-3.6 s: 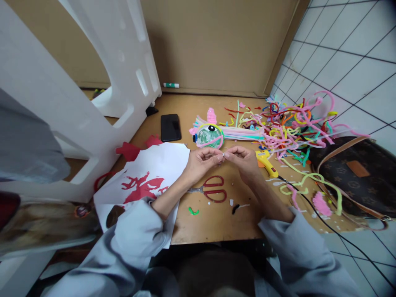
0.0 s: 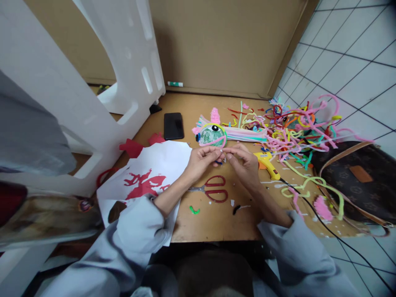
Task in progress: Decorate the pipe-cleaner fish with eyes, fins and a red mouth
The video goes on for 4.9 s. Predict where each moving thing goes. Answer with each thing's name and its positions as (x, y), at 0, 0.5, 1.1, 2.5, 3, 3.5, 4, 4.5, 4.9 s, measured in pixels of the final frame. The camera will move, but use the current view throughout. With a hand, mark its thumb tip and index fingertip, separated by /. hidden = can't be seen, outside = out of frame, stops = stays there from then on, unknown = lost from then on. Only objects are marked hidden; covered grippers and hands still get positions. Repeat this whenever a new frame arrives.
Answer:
yellow hot glue gun: (267, 164) (267, 164) (267, 164) (262, 157) (259, 153) stops
small white eye piece: (222, 150) (222, 149) (222, 149) (220, 154) (224, 159) stops
left hand: (224, 151)/(224, 153) (224, 153)/(222, 153) (224, 151)/(221, 154) (223, 155)/(220, 157) (228, 159)/(223, 161) stops
right hand: (228, 154)/(220, 152) (227, 154)/(221, 151) (227, 155)/(223, 152) (261, 165)/(268, 161) (255, 161)/(263, 160) stops

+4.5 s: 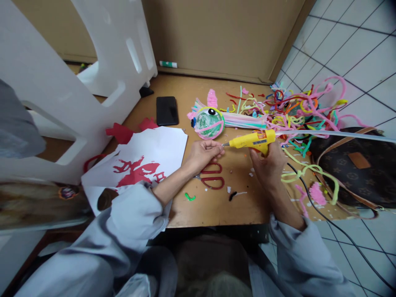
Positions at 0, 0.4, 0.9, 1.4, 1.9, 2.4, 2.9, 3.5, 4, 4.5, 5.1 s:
pipe-cleaner fish with pink fins: (210, 120) (210, 120) (210, 120) (210, 120) (210, 120) (209, 117) (220, 121) (223, 121) stops
yellow hot glue gun: (255, 139) (257, 140) (255, 139) (259, 141) (253, 148) (261, 154) stops
small white eye piece: (222, 145) (222, 145) (221, 146) (222, 145) (199, 119) (178, 110) (199, 120) (210, 117) (211, 117) (210, 118) hidden
left hand: (226, 148)/(223, 150) (225, 147)/(222, 149) (226, 147)/(223, 150) (226, 146)/(222, 149) (200, 119)/(201, 123) (178, 110)/(180, 113) (199, 122)/(202, 123) (209, 119)/(210, 120) stops
right hand: (253, 148)/(258, 147) (254, 148)/(261, 147) (253, 149)/(259, 148) (254, 148)/(264, 147) (255, 147)/(260, 142) (203, 133)/(198, 125) (220, 138)/(218, 128) stops

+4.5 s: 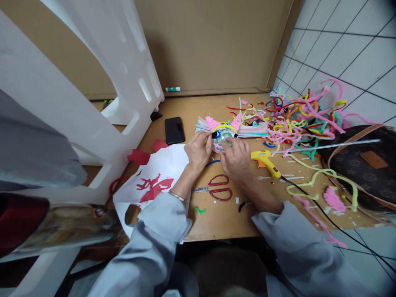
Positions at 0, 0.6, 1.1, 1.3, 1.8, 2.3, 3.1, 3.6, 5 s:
left hand: (210, 135)/(211, 134) (211, 136)/(212, 134) (211, 135)/(212, 135) (210, 135)/(211, 136) (211, 136)/(212, 136) (211, 137)/(214, 135) (206, 136)/(206, 136) (207, 143)/(213, 137) (218, 145)/(203, 134)

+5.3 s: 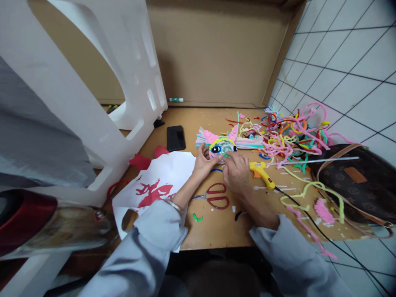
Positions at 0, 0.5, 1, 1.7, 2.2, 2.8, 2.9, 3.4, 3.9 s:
left hand: (221, 156)/(206, 142) (224, 156)/(210, 143) (221, 155)/(206, 142) (223, 153)/(210, 138) (223, 152)/(210, 140) (223, 153)/(210, 140) (223, 153)/(209, 140) (217, 152)/(207, 142) (190, 141)/(189, 144)
right hand: (227, 164)/(222, 161) (228, 163)/(223, 162) (245, 152)/(243, 151) (234, 156)/(240, 141) (233, 157)/(239, 141) (234, 157)/(239, 141) (234, 157)/(239, 141) (236, 156)/(240, 141) (220, 165)/(217, 166)

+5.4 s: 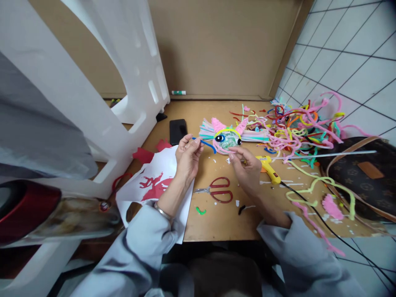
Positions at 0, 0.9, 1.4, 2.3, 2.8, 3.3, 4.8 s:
short blue pipe cleaner: (205, 144) (225, 155) stops
left hand: (200, 139)/(191, 137) (227, 156)/(218, 150) (229, 156)/(223, 156) (228, 157)/(223, 155) (228, 157)/(221, 153) (227, 155)/(221, 152) (212, 147)/(213, 145)
right hand: (231, 155)/(227, 150) (227, 154)/(227, 154) (229, 155)/(227, 155) (229, 156)/(224, 160) (230, 156)/(224, 159) (229, 158)/(223, 161) (227, 156)/(228, 158)

